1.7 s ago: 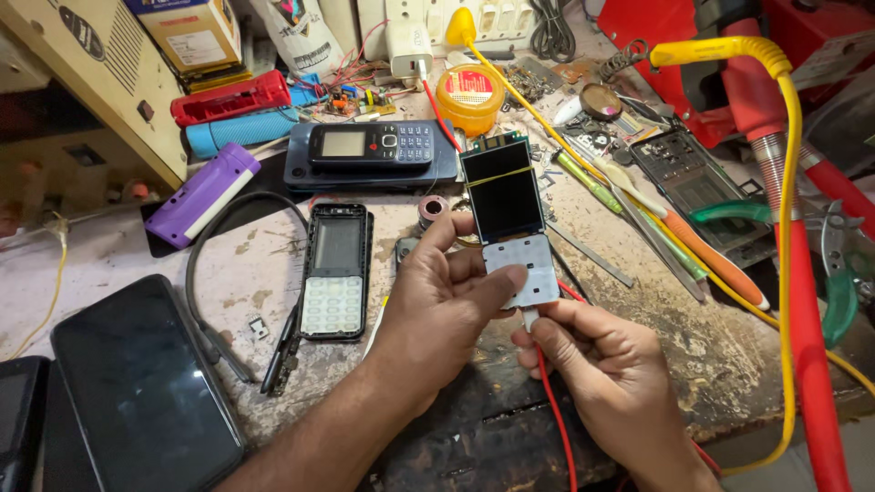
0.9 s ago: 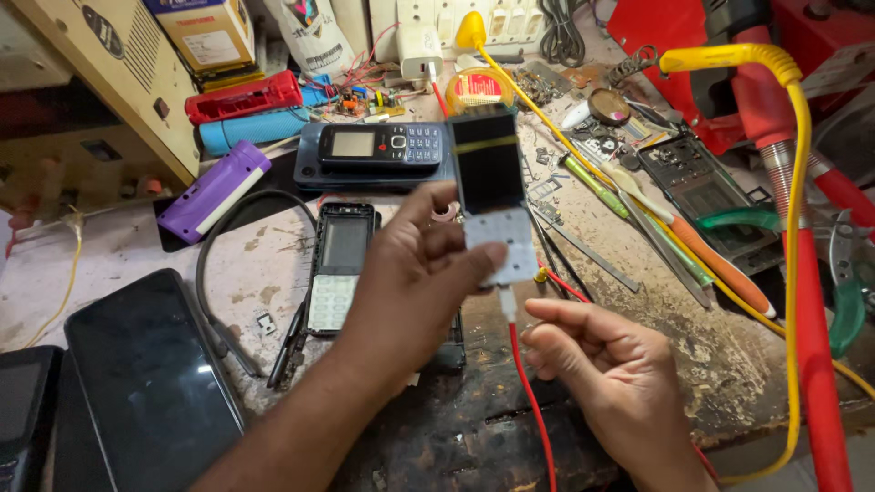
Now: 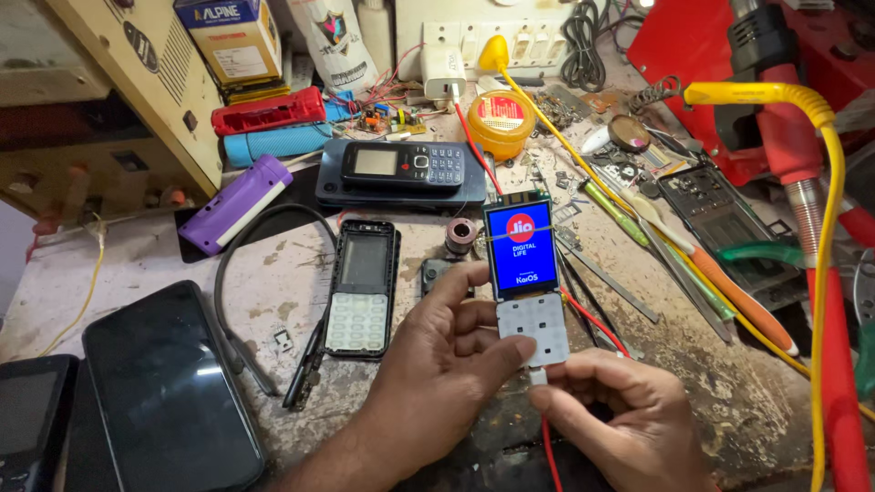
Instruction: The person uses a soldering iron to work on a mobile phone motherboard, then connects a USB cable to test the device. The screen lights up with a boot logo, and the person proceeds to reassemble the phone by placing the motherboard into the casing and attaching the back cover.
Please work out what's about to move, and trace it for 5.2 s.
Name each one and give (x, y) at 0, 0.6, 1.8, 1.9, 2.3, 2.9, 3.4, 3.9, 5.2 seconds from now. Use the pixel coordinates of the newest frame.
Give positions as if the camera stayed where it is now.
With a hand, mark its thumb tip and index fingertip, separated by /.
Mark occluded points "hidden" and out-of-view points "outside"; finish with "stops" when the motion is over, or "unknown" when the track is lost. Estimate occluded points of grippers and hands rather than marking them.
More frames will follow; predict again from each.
phone motherboard with screen and white keypad sheet: (526, 284) (546, 298) (540, 301) (541, 302) (543, 303) (541, 299) (540, 299) (504, 309) (501, 287)
red USB cable: (548, 448) (549, 443) (543, 437) (543, 437) (545, 432) (543, 433) (546, 437) (517, 459) (615, 367)
yellow rubber band: (520, 234) (546, 250) (540, 249) (541, 250) (544, 250) (542, 249) (537, 245) (502, 253) (504, 230)
left hand: (529, 348)/(517, 281) (537, 363)/(530, 280) (532, 369)/(524, 279) (534, 371)/(528, 279) (535, 370)/(528, 280) (534, 365)/(525, 280) (534, 364)/(526, 285) (546, 353)/(524, 284) (514, 314)/(502, 269)
right hand: (549, 398)/(553, 378) (571, 368)/(563, 350) (578, 368)/(565, 353) (579, 369)/(565, 354) (582, 367)/(569, 351) (579, 366)/(562, 347) (579, 366)/(563, 346) (538, 391)/(553, 367) (642, 258)/(657, 224)

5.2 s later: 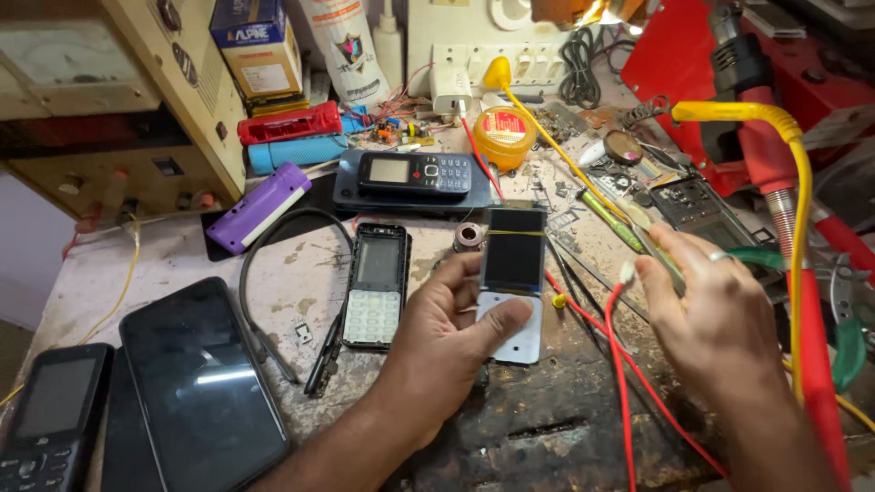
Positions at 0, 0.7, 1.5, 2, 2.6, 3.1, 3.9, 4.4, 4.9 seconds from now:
phone motherboard with screen and white keypad sheet: (513, 284) (537, 297) (545, 319) (541, 324) (537, 293) (545, 309) (537, 321) (572, 304) (548, 335)
red USB cable: (617, 358) (607, 431) stops
yellow rubber band: (515, 232) (536, 246) (547, 274) (548, 277) (538, 245) (546, 257) (553, 304) (570, 318) (593, 334)
left hand: (525, 307)/(513, 268) (509, 297)/(520, 273) (536, 321)/(556, 307) (534, 327)/(555, 306) (531, 339)/(539, 272) (534, 359)/(542, 267) (536, 346)/(538, 309) (530, 348)/(542, 297) (548, 371)/(562, 324)
right hand: (642, 261)/(656, 230) (575, 343)/(566, 323) (583, 328)/(568, 326) (592, 338)/(569, 334) (565, 356)/(568, 336) (585, 318)/(605, 264) (571, 318)/(583, 312) (582, 347)/(591, 327) (620, 331)/(608, 320)

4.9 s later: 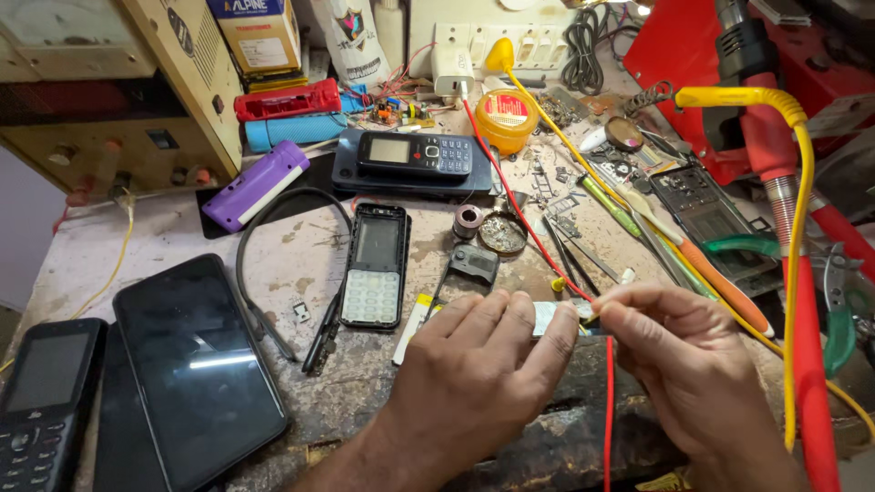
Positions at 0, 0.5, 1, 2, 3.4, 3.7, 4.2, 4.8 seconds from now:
phone motherboard with screen and white keypad sheet: (550, 317) (586, 363) (592, 374) (635, 390) (602, 435) (545, 320) (553, 311) (544, 306)
yellow rubber band: (591, 318) (598, 370) (605, 378) (657, 388) (625, 371) (620, 284) (631, 273) (625, 257)
left hand: (548, 353)/(563, 306) (570, 377)/(568, 358) (579, 382)/(583, 355) (570, 381)/(628, 371) (591, 452)/(613, 346) (555, 322)/(551, 263) (553, 345)/(537, 253) (541, 336)/(537, 241)
right hand: (619, 316)/(607, 305) (629, 374)/(619, 364) (639, 377)/(626, 367) (698, 373)/(675, 347) (659, 381)/(617, 362) (607, 302)/(605, 291) (621, 277)/(645, 269) (765, 288)/(767, 277)

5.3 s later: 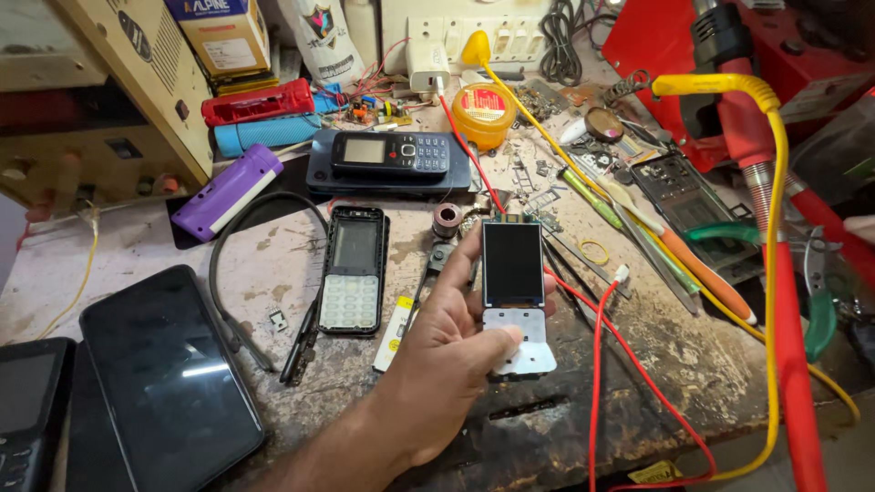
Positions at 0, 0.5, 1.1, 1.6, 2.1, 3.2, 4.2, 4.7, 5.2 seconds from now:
phone motherboard with screen and white keypad sheet: (515, 297) (505, 302) (525, 339) (520, 334) (526, 339) (524, 335) (538, 298) (568, 301) (556, 306)
pale pink cleaning cloth: hidden (584, 278) (541, 287) (559, 301) (552, 279) (544, 313) (665, 281) stops
black phone inner frame: (437, 262) (437, 262) (437, 262) (437, 262) (437, 262) (437, 262) (437, 262) (437, 262) (460, 286)
left hand: (516, 343)/(496, 225) (504, 344)/(492, 225) (527, 374)/(563, 270) (523, 369)/(546, 269) (519, 379)/(564, 285) (521, 374)/(556, 284) (506, 299)/(506, 243) (432, 268)/(416, 231) (476, 312)/(430, 234)
right hand: (708, 279)/(711, 262) (595, 291)/(590, 264) (554, 328)/(529, 287) (583, 340)/(551, 307) (566, 340)/(542, 296) (593, 349)/(559, 321) (569, 352)/(579, 299) (594, 356)/(607, 307) (584, 360)/(594, 312)

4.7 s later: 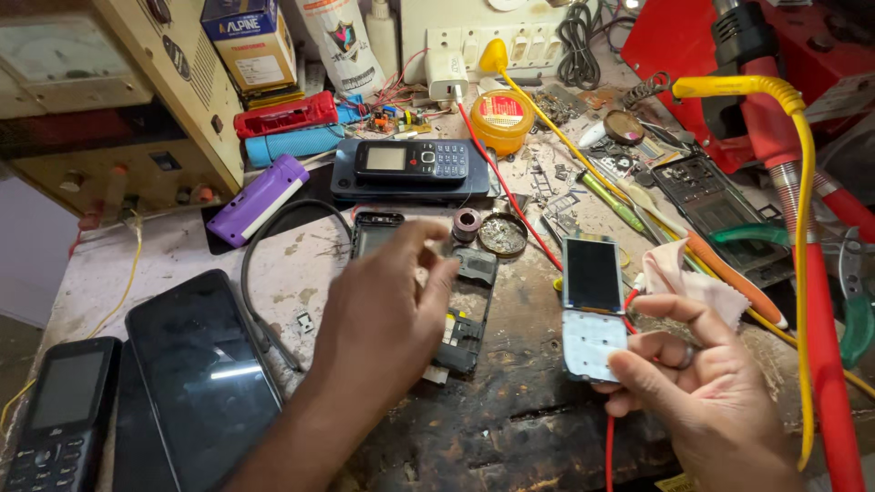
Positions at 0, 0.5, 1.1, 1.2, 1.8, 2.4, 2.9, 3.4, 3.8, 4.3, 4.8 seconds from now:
phone motherboard with screen and white keypad sheet: (593, 307) (581, 313) (608, 307) (606, 310) (584, 314) (567, 319) (565, 339) (548, 361) (526, 348) (560, 324) (589, 305)
black phone inner frame: (468, 309) (484, 292) (519, 304) (519, 314) (524, 333) stops
black phone front casing with keypad: (375, 239) (375, 239) (375, 239) (375, 239) (385, 257) (403, 244) (444, 285) (468, 306) (455, 297) (458, 321) (497, 335)
dark grey phone back cover: hidden hidden hidden hidden hidden (421, 275) (397, 264) stops
left hand: (456, 275)/(441, 238) (500, 318)/(454, 241) (502, 302)/(517, 255) (510, 308)/(518, 261) (420, 288)/(346, 221) (414, 269)/(381, 231) (449, 267)/(446, 251) (504, 280)/(510, 233) (496, 270)/(482, 233) (421, 247)/(482, 259) (467, 252)/(502, 258)
right hand: (621, 364)/(634, 314) (610, 368)/(621, 319) (635, 365)/(640, 303) (631, 366)/(638, 303) (617, 370)/(619, 307) (604, 373)/(603, 306) (614, 392)/(598, 318) (646, 369)/(587, 348) (619, 374)/(578, 332) (616, 365)/(610, 322) (644, 341)/(656, 306)

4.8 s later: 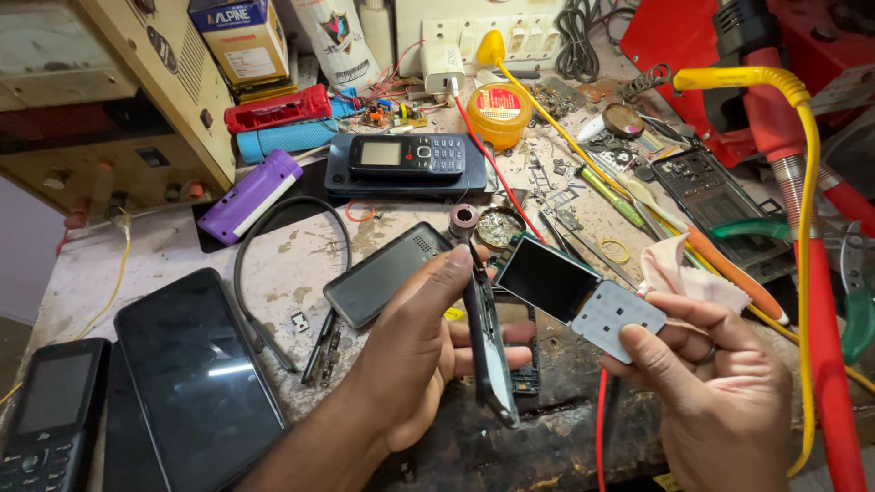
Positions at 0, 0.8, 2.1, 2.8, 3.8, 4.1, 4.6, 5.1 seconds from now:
phone motherboard with screen and white keypad sheet: (580, 301) (605, 301) (556, 296) (567, 313) (549, 321) (554, 320) (529, 305) (490, 307)
black phone front casing with keypad: (487, 332) (467, 334) (466, 302) (518, 323) (548, 319) (555, 320) (504, 325) (470, 330)
left hand: (455, 249)/(492, 254) (439, 253)/(503, 268) (434, 216)/(468, 253) (472, 271)/(490, 248) (487, 280)/(490, 259) (492, 285)/(493, 261) (469, 274)/(497, 222) (440, 275)/(450, 211)
right hand: (635, 335)/(647, 301) (661, 336)/(681, 304) (609, 332)/(628, 297) (598, 352)/(608, 313) (626, 364)/(614, 326) (621, 365)/(618, 320) (620, 450)/(574, 370) (595, 420)/(545, 372)

